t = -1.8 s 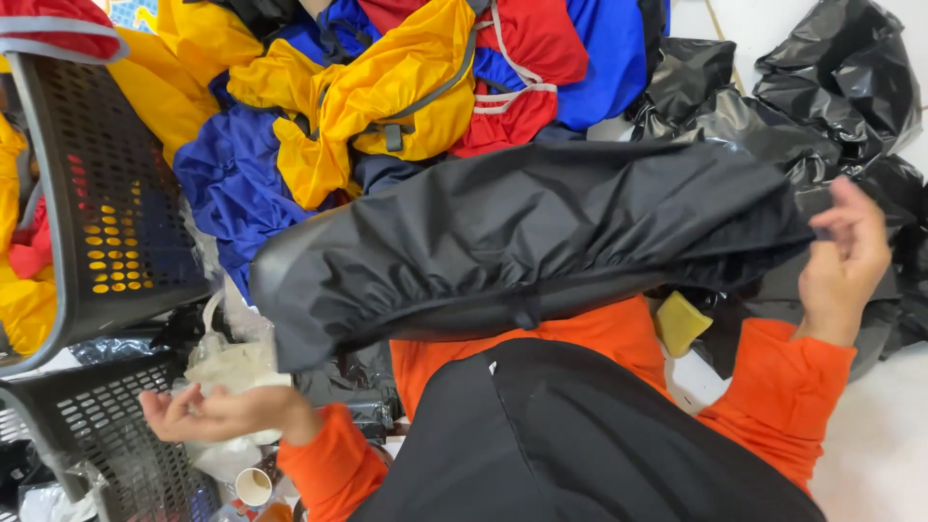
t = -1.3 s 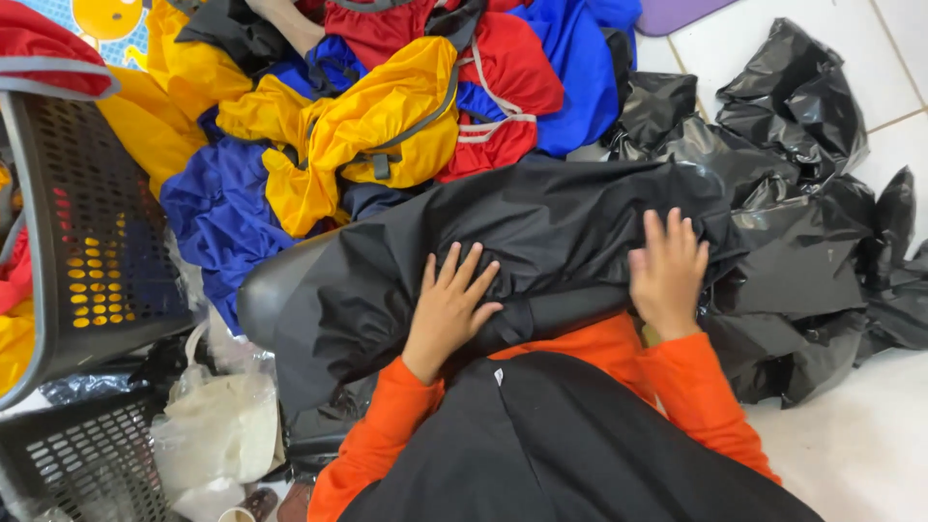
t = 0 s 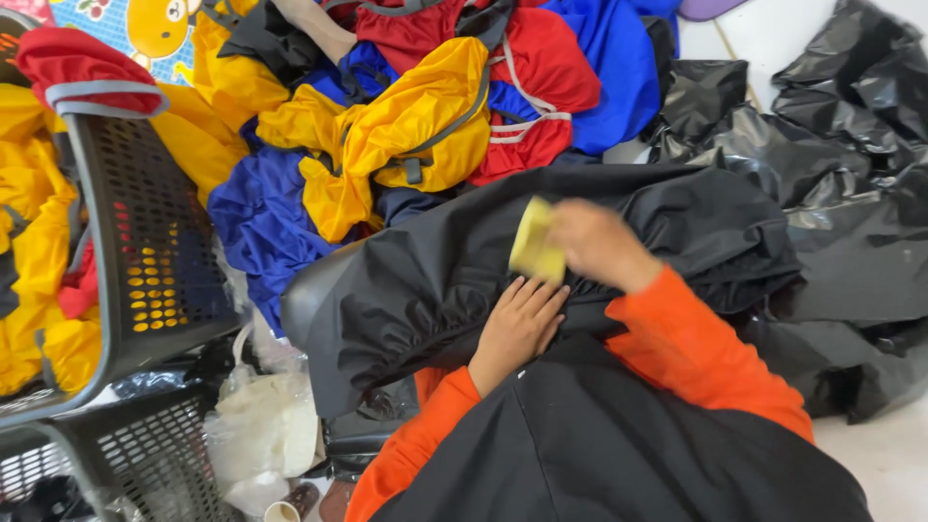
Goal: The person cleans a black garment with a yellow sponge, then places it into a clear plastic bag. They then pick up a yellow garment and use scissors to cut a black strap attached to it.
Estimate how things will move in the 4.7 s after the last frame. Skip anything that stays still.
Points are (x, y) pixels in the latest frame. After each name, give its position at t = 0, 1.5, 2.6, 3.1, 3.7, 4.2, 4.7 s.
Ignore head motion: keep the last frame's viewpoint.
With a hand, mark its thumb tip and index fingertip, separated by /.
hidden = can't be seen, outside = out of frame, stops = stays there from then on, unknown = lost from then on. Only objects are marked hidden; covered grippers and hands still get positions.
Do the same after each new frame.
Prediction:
black fabric cover with elastic hem: (529, 254) (548, 246) (541, 253) (533, 268) (487, 274) (467, 277) (509, 257)
yellow sponge: (538, 242) (580, 369) (887, 200) (689, 132) (507, 158) (430, 171) (376, 213)
left hand: (564, 314)/(569, 285) (543, 272)/(553, 265) (560, 328)/(559, 299) (539, 337)/(547, 322) (462, 341)/(459, 333) stops
right hand: (566, 244)/(551, 236) (570, 363)/(599, 354) (846, 228)/(868, 219) (667, 171)/(681, 153) (508, 197)/(504, 178) (436, 198)/(428, 180) (385, 251)/(387, 233)

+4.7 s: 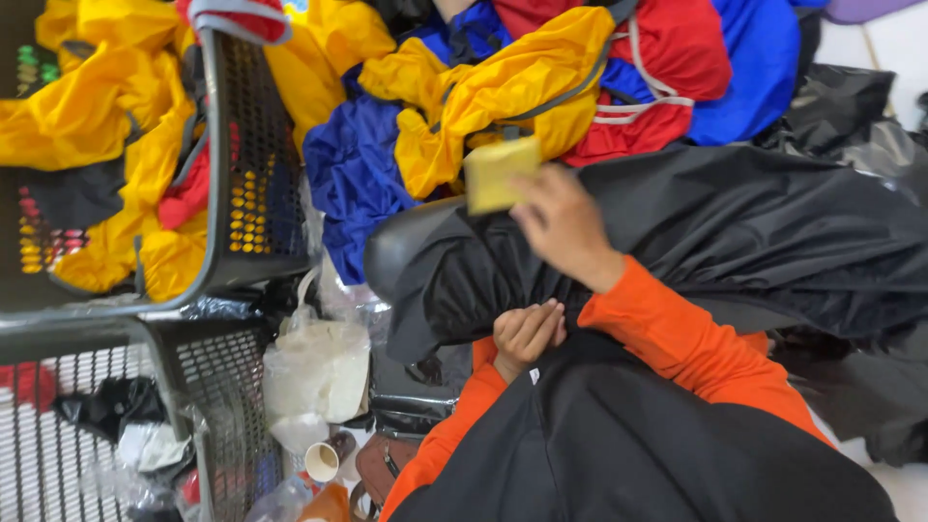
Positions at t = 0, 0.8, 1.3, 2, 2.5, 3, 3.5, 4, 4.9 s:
black fabric cover with elastic hem: (624, 239) (640, 223) (625, 241) (676, 236) (666, 232) (613, 245) (605, 231) (586, 235) (572, 249)
yellow sponge: (502, 174) (588, 274) (689, 248) outside outside (683, 327) (701, 341) (704, 343) (684, 343)
left hand: (563, 315)/(561, 308) (558, 311)/(563, 305) (554, 311)/(559, 305) (699, 319)/(725, 289) (736, 334)/(766, 293) (720, 335)/(726, 310) (728, 239)/(718, 196) (728, 145)/(751, 106) (389, 314)/(382, 326)
right hand: (512, 212)/(518, 194) (611, 293)/(602, 275) (702, 274)/(712, 260) outside outside (672, 295)/(677, 278) (672, 305)/(676, 289) (667, 308)/(669, 296) (647, 303)/(636, 270)

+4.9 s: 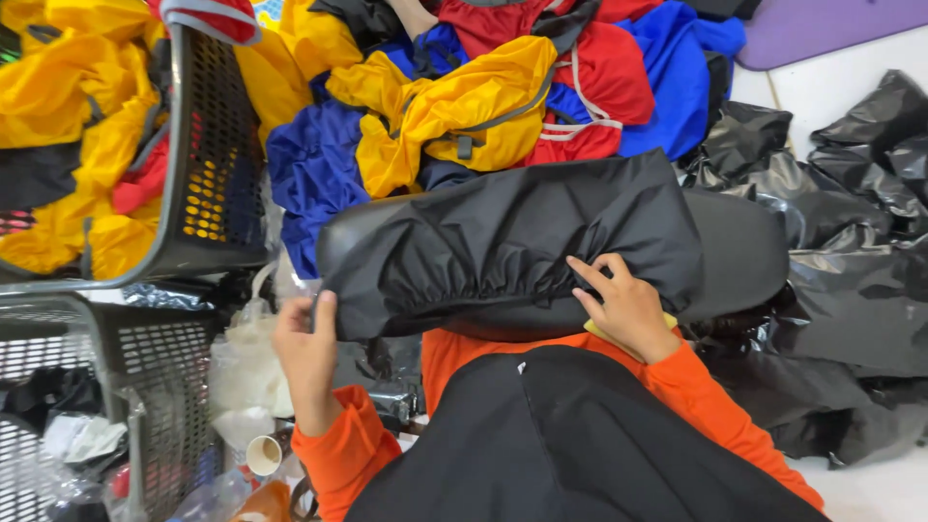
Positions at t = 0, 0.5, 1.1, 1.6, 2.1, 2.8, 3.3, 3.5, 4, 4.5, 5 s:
black fabric cover with elastic hem: (508, 239) (559, 226) (574, 220) (584, 211) (527, 232) (549, 230) (595, 230) (590, 222) (592, 225) (555, 226) (554, 231)
yellow sponge: (609, 331) (662, 324) (642, 307) (513, 198) (521, 167) (576, 193) (777, 224) (768, 254) (785, 252) stops
left hand: (329, 293)/(322, 305) (573, 256)/(564, 254) (595, 310)/(598, 255) (588, 311)/(594, 271) (581, 289)/(595, 264) (602, 318)/(606, 266) (594, 306)/(607, 255) (598, 296)/(634, 280) (625, 323)/(635, 270) (610, 315)/(609, 289) (614, 350)/(617, 313)
right hand: (577, 294)/(568, 263) (579, 303)/(571, 277) (623, 278)/(621, 259) (467, 205)/(455, 179) (495, 105)/(498, 83) (586, 211)/(578, 172) (794, 221)/(830, 170) (773, 254)/(809, 216) (679, 272)/(729, 227) (582, 294)/(596, 232) (570, 284)/(570, 263)

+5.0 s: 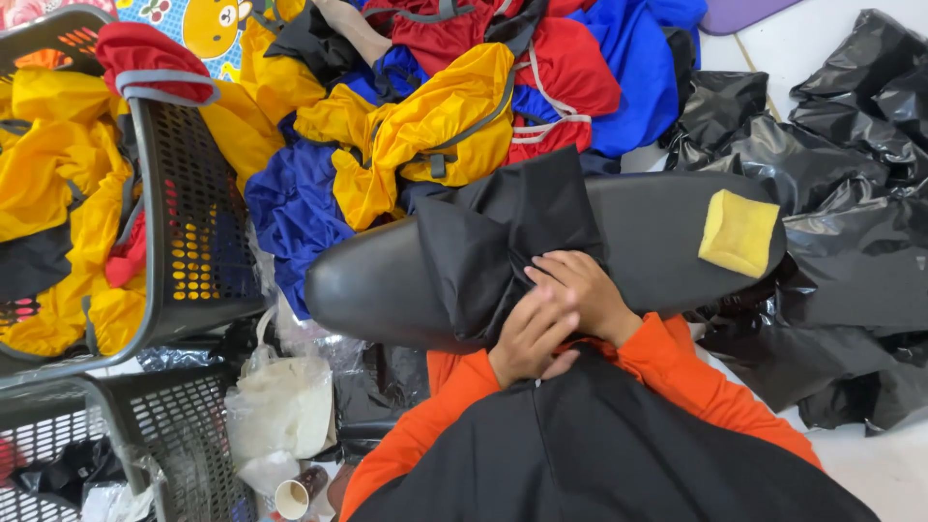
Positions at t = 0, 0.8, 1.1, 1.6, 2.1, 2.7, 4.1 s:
black fabric cover with elastic hem: (508, 239) (507, 239) (493, 250) (500, 248) (493, 250) (528, 261) (532, 257)
yellow sponge: (740, 233) (680, 232) (643, 223) (591, 212) (595, 276) (612, 319) (488, 247)
left hand: (583, 351)/(580, 314) (574, 307)/(573, 268) (578, 302)/(577, 270) (576, 316)/(564, 271) (576, 317)/(558, 273) (521, 333)/(515, 289) (463, 291)/(452, 253)
right hand: (533, 290)/(529, 269) (673, 223)/(687, 193) (492, 228)/(488, 209) (559, 189)/(565, 153) (561, 249)/(570, 201) (598, 291)/(630, 241) (482, 234)/(474, 213)

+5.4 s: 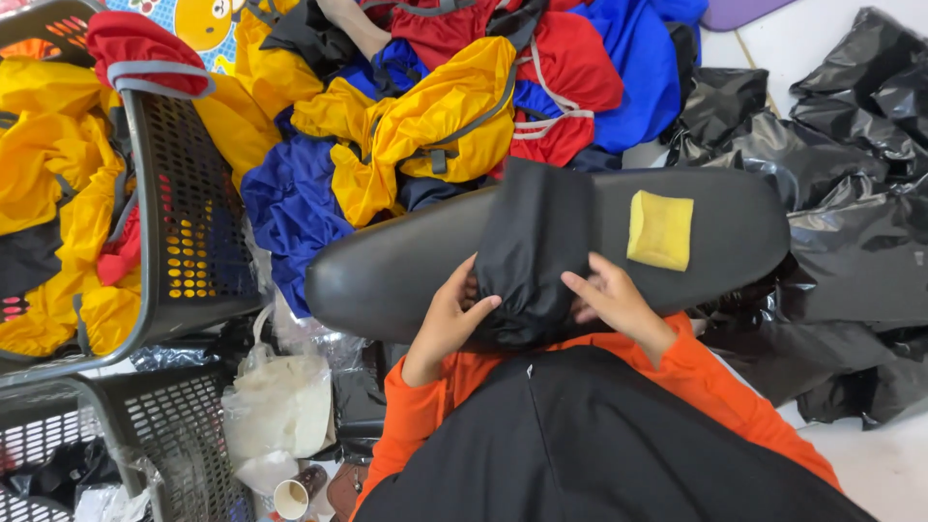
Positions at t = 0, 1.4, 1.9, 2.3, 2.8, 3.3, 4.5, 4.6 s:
black fabric cover with elastic hem: (534, 254) (538, 254) (532, 243) (512, 274) (549, 256) (558, 256) (522, 247) (517, 247)
yellow sponge: (660, 231) (660, 231) (628, 221) (509, 249) (579, 211) (589, 220) (562, 213) (567, 206)
left hand: (498, 302)/(479, 256) (490, 254)/(494, 257) (481, 243)/(489, 251) (468, 256)/(448, 230) (540, 271)/(510, 228) (577, 316)/(553, 235) (497, 252)/(485, 234) (495, 253)/(480, 235)
right hand: (568, 278)/(569, 265) (572, 255)/(578, 280) (641, 203)/(635, 188) (486, 250)/(488, 239) (576, 188)/(574, 185) (584, 203)/(588, 203) (560, 190)/(566, 191) (563, 184)/(566, 181)

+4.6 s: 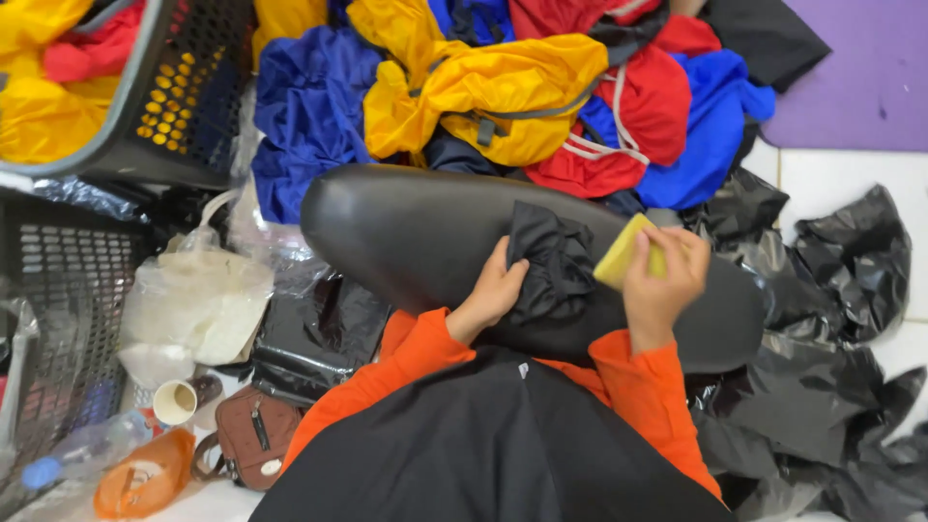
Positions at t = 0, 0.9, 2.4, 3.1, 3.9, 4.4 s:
black fabric cover with elastic hem: (551, 264) (621, 285) (521, 268) (514, 274) (515, 296) (589, 286)
clear plastic bag: hidden hidden (292, 248) (276, 266) (347, 248) (343, 221)
left hand: (529, 260)/(519, 233) (574, 318)/(597, 308) (291, 276)/(295, 274) (252, 253)/(249, 241) (377, 323)/(400, 310) (423, 303)/(417, 284)
right hand: (640, 234)/(645, 233) (685, 274)/(633, 249) (539, 261)/(530, 225) (534, 267)/(527, 227) (536, 278)/(530, 246) (583, 290)/(601, 237)

